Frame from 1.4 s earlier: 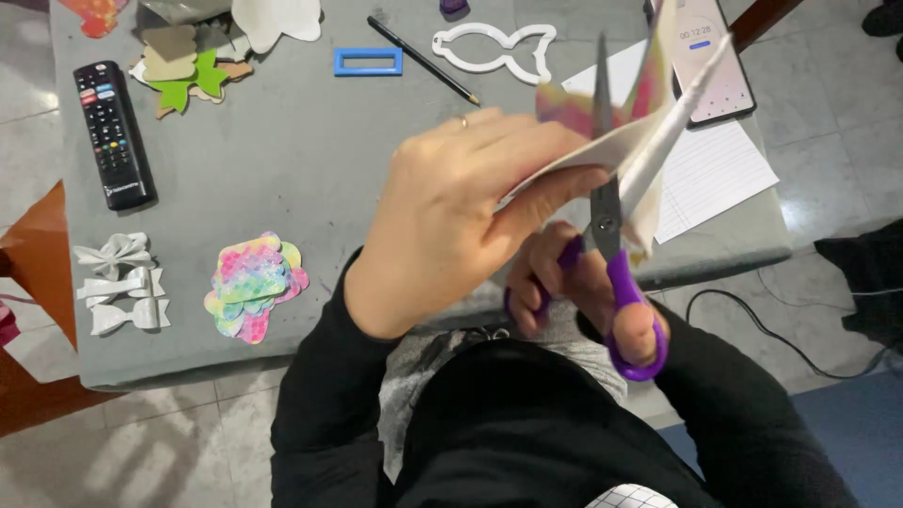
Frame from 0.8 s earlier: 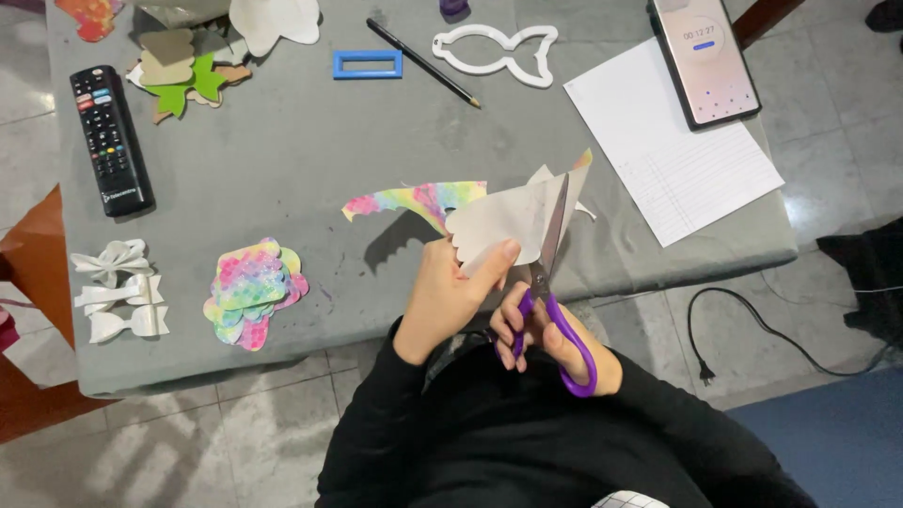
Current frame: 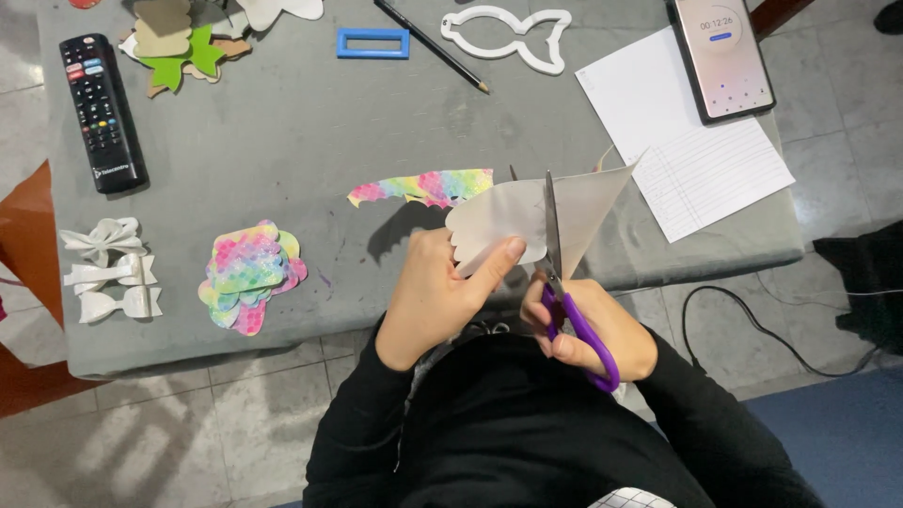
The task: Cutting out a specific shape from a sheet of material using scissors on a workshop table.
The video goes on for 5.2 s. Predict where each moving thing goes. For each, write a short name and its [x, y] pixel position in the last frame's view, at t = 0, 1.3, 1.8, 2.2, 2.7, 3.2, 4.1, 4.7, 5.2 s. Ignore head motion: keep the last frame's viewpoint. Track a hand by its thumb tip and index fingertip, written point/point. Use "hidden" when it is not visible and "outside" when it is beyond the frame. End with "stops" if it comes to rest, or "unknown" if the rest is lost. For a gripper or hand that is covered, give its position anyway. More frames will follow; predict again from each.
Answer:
purple-handled scissors: [556, 286] [588, 286] [596, 279] [565, 271] [540, 266] [543, 271] [547, 275] [561, 277] [547, 304]
white-backed rainbow craft sheet: [519, 219] [540, 233] [537, 233] [507, 221] [510, 207] [526, 204] [527, 206] [542, 214] [498, 182]
left hand: [518, 240]/[479, 289] [522, 254]/[455, 276] [524, 259]/[487, 297] [532, 253]/[517, 274] [513, 219]/[506, 219] [505, 221]/[512, 294] [500, 221]/[527, 261] [515, 234]/[532, 243] [483, 189]/[503, 191]
right hand: [551, 351]/[545, 330] [596, 357]/[613, 318] [607, 352]/[640, 307] [569, 352]/[570, 323] [538, 336]/[509, 315] [539, 328]/[500, 314] [535, 328]/[519, 321] [551, 341]/[531, 321] [579, 378]/[525, 353]

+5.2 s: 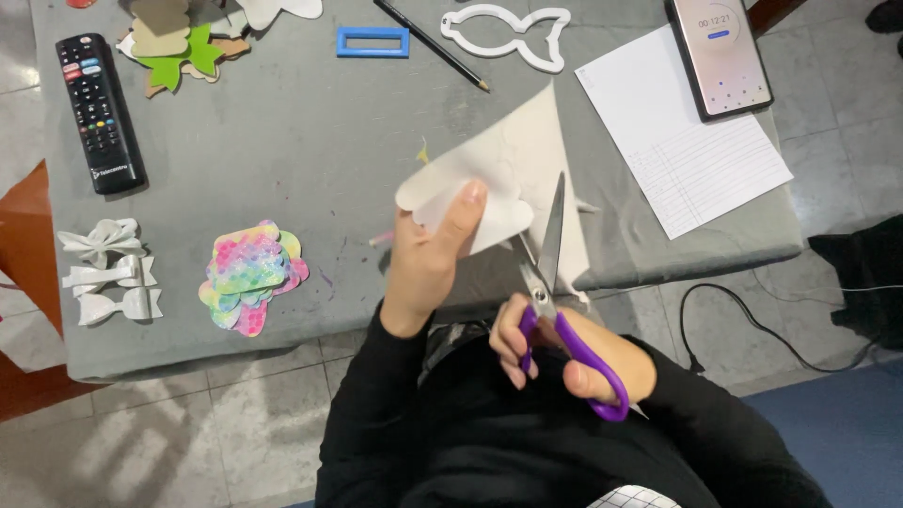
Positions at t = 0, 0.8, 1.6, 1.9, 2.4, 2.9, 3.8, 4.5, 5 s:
purple-handled scissors: [543, 301] [567, 266] [587, 270] [608, 264] [625, 260] [575, 263] [553, 278] [557, 288] [568, 288]
white-backed rainbow craft sheet: [494, 181] [539, 197] [542, 210] [539, 204] [535, 201] [527, 203] [534, 219] [535, 229] [534, 239]
left hand: [479, 188]/[499, 190] [524, 205]/[509, 229] [527, 213]/[469, 236] [526, 217]/[487, 226] [524, 223]/[415, 200] [529, 225]/[520, 228] [512, 226]/[506, 244] [505, 231]/[513, 251] [510, 227]/[504, 251]
right hand: [575, 373]/[522, 351] [580, 342]/[542, 319] [592, 356]/[603, 322] [610, 347]/[628, 301] [625, 341]/[649, 288] [581, 339]/[551, 305] [571, 326]/[505, 313] [560, 314]/[510, 318] [561, 349]/[547, 335]

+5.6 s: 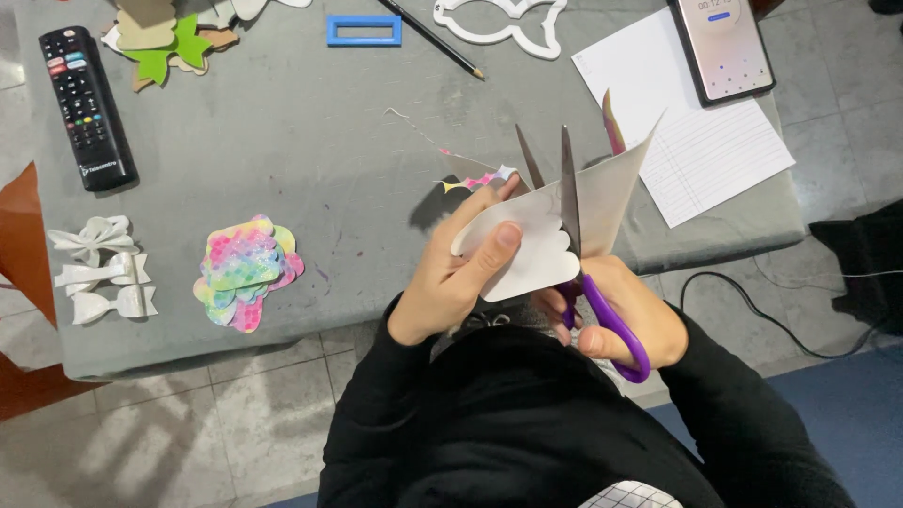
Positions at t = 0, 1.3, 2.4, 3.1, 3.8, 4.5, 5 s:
purple-handled scissors: [580, 271] [587, 254] [609, 238] [556, 243] [520, 276] [520, 282] [522, 288]
white-backed rainbow craft sheet: [536, 233] [518, 199] [511, 197] [505, 212] [506, 237] [505, 249] [506, 252]
left hand: [517, 229]/[514, 239] [524, 221]/[512, 196] [528, 203]/[481, 251] [501, 199]/[491, 199] [487, 227]/[486, 238] [484, 220]/[483, 239] [479, 221]/[481, 248]
right hand: [577, 352]/[559, 321] [566, 325]/[591, 295] [610, 321]/[648, 273] [557, 318]/[568, 284] [515, 305]/[474, 291] [513, 316]/[478, 315] [503, 308]/[481, 311]

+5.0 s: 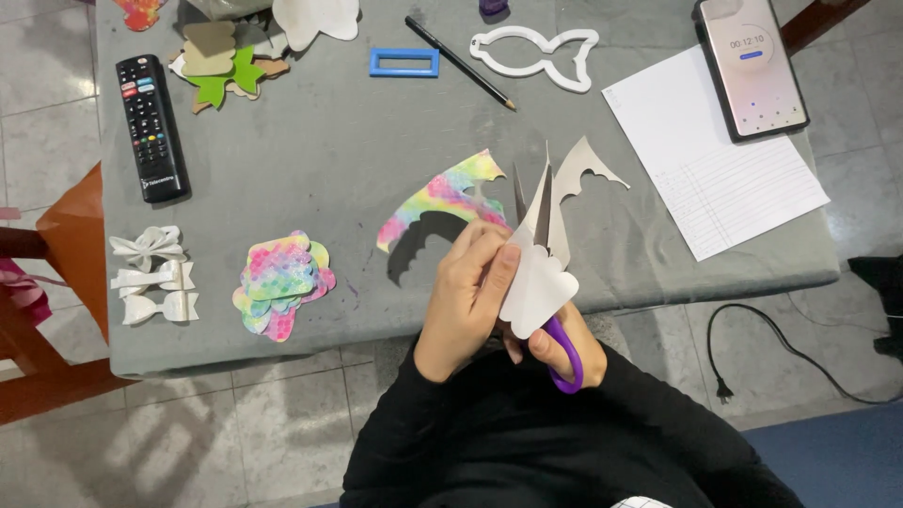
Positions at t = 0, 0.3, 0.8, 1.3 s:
purple-handled scissors: [550, 313] [551, 313] [562, 305] [566, 296]
white-backed rainbow craft sheet: [536, 278] [530, 286] [524, 299] [513, 308]
left hand: [512, 248]/[512, 273] [507, 249]/[508, 277] [510, 254]/[500, 285] [503, 256]/[497, 285]
right hand: [531, 332]/[508, 333] [534, 342]/[528, 342] [540, 348]/[540, 336] [563, 355]/[574, 327]

